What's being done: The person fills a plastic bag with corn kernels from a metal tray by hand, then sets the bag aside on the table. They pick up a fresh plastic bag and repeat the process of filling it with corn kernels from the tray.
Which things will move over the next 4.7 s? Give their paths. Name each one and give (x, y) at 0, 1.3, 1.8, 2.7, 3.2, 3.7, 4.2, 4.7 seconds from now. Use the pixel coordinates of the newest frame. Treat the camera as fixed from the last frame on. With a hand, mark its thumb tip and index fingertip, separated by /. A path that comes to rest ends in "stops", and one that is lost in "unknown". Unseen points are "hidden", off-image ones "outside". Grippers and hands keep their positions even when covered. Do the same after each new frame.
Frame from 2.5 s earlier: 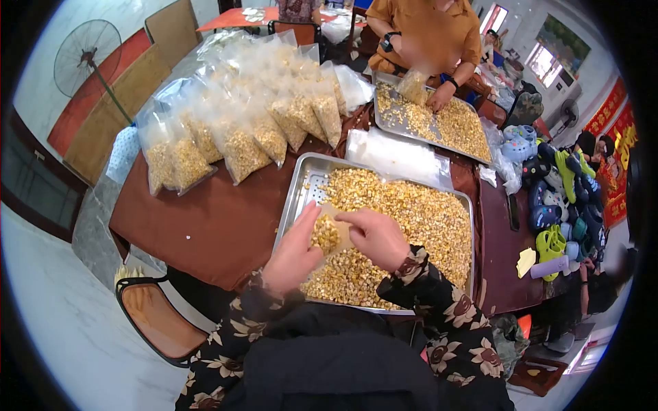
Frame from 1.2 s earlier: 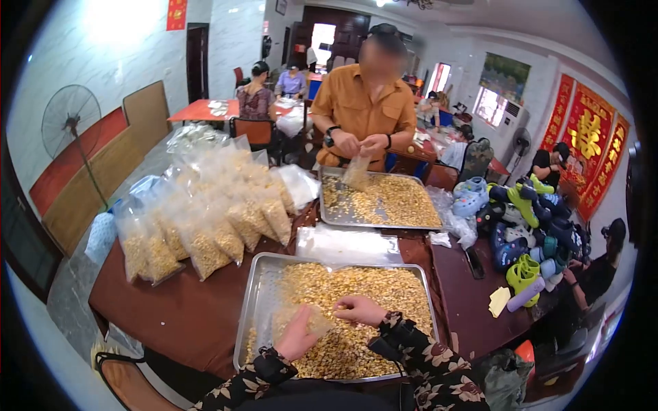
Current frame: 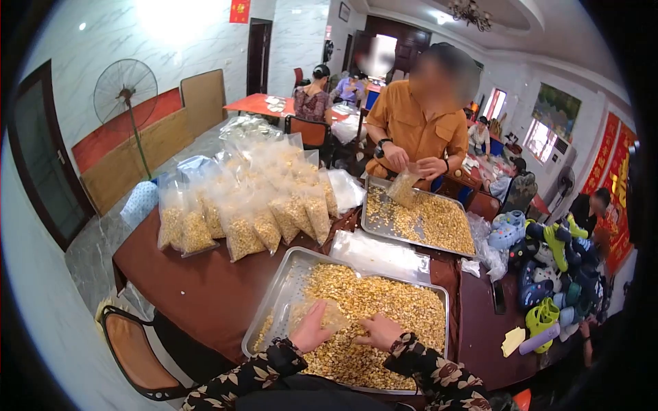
clear plastic bag of corn kernels: (315, 316) (307, 318) (306, 313) (302, 311) (298, 301) (308, 306) stops
left hand: (334, 327)/(324, 300) (326, 330)/(321, 300) (332, 326)/(324, 303) (320, 331)/(327, 303) (310, 321)/(318, 292) (318, 323)/(326, 299) (319, 326)/(326, 296) (317, 320)/(323, 292)
right hand: (356, 341)/(363, 324) (341, 310)/(340, 305) (362, 352)/(374, 329) (327, 313)/(329, 308) (357, 351)/(372, 328) (361, 332)/(364, 324) (328, 311)/(331, 304) (338, 340)/(336, 323)

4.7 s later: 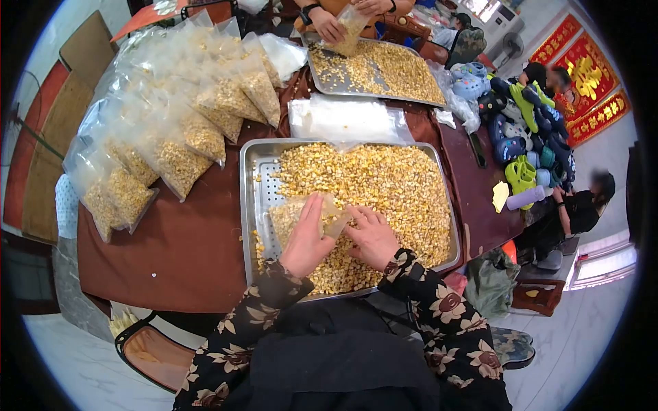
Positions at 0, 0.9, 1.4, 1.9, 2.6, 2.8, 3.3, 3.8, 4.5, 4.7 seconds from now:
right hand: (354, 245)/(344, 226) (340, 217)/(337, 214) (373, 253)/(371, 215) (369, 219)/(369, 211) (359, 219)/(360, 208) (357, 243)/(350, 220) (369, 225)/(368, 218) (342, 223)/(337, 211) (381, 230)/(378, 221) (391, 253)/(394, 233)

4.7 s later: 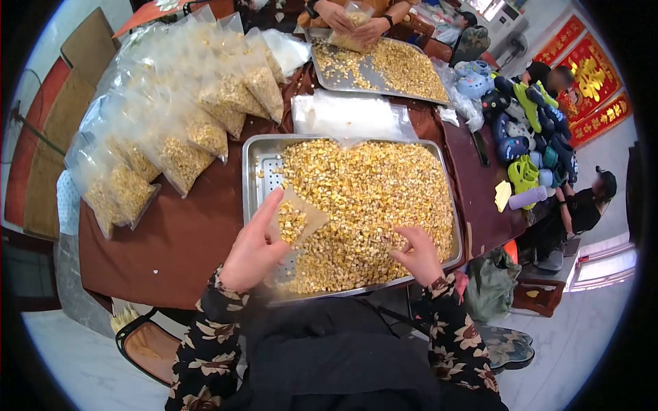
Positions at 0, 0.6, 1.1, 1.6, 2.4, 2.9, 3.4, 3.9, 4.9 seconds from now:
clear plastic bag of corn kernels: (293, 222) (324, 219) (314, 219) stops
left hand: (283, 245)/(278, 194) (327, 243)/(322, 199) (340, 243)/(334, 197) stops
right hand: (393, 251)/(397, 231) (393, 241)/(394, 228) (364, 220)/(362, 215) (359, 195)/(356, 187) (368, 209)/(365, 202) (350, 215)/(342, 206) (370, 215)/(370, 191) (369, 215)/(367, 205) (373, 243)/(375, 213)

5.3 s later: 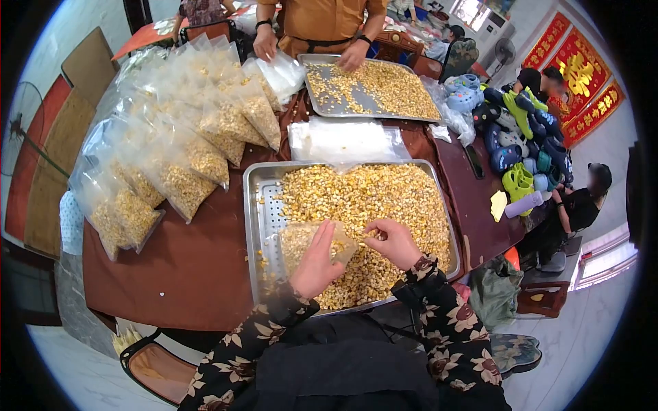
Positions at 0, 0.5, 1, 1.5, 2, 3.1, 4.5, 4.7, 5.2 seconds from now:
clear plastic bag of corn kernels: (307, 244) (306, 244) (307, 243) (307, 243) (307, 244) (310, 245) (309, 242) (317, 242) (294, 256)
left hand: (338, 263)/(328, 223) (337, 263)/(327, 222) (336, 263)/(327, 222) (338, 263)/(329, 222) (338, 263)/(327, 223) (329, 263)/(323, 222) (331, 259)/(322, 221) (313, 259)/(312, 219) (270, 255)/(291, 238)
right hand: (367, 242)/(367, 232) (360, 237)/(360, 221) (362, 252)/(358, 237) (353, 239)/(350, 231) (371, 254)/(372, 227) (346, 232)/(344, 225) (342, 244)/(336, 232) (344, 234)/(340, 227) (308, 238)/(304, 231)

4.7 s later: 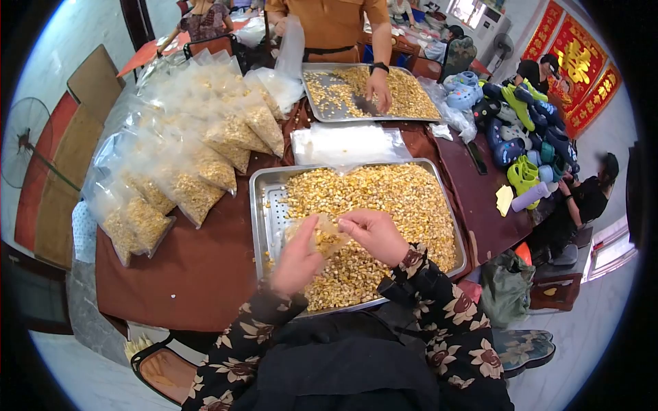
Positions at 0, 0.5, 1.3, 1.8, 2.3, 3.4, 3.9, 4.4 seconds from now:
clear plastic bag of corn kernels: (318, 237) (296, 251) (285, 251) (299, 268) (307, 268) (334, 259) (330, 260) (311, 263)
left hand: (314, 255)/(313, 217) (273, 250)/(293, 235) (256, 259)/(257, 253) (293, 287)/(289, 283) (294, 283)/(304, 267) (339, 272)/(327, 238) (336, 274)/(319, 238) (304, 274)/(295, 238)
right hand: (342, 228)/(339, 222) (309, 234)/(305, 227) (309, 219)/(311, 224) (303, 239)/(304, 241) (313, 238)/(309, 239) (378, 245)/(374, 235) (348, 254)/(343, 250) (328, 245)/(317, 231)

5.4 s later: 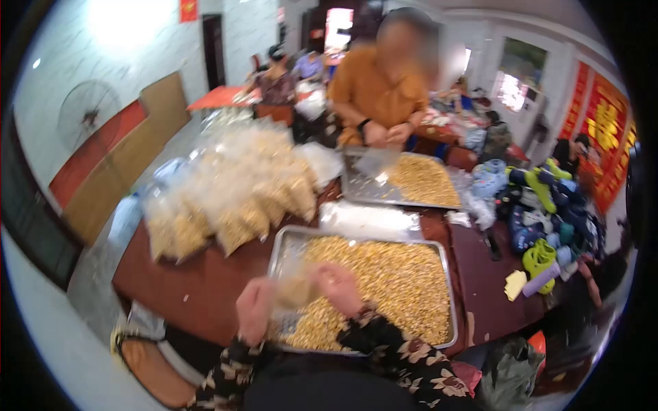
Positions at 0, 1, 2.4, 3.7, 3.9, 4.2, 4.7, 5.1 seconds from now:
clear plastic bag of corn kernels: (293, 287) (329, 329) (191, 231) (197, 229) stops
left hand: (266, 285)/(273, 284) (299, 307)/(310, 307) (180, 216)/(180, 219) (218, 228)/(215, 225) (262, 205)/(261, 203) (332, 224)/(329, 219) (349, 234)/(345, 234) (358, 215)/(352, 214)
right hand: (315, 273)/(314, 272) (363, 314)/(353, 307) (292, 296)/(292, 301) (315, 321)/(316, 333) (330, 316)/(325, 318) (361, 326)/(357, 323) (404, 332)/(399, 331) (398, 326)/(394, 325)

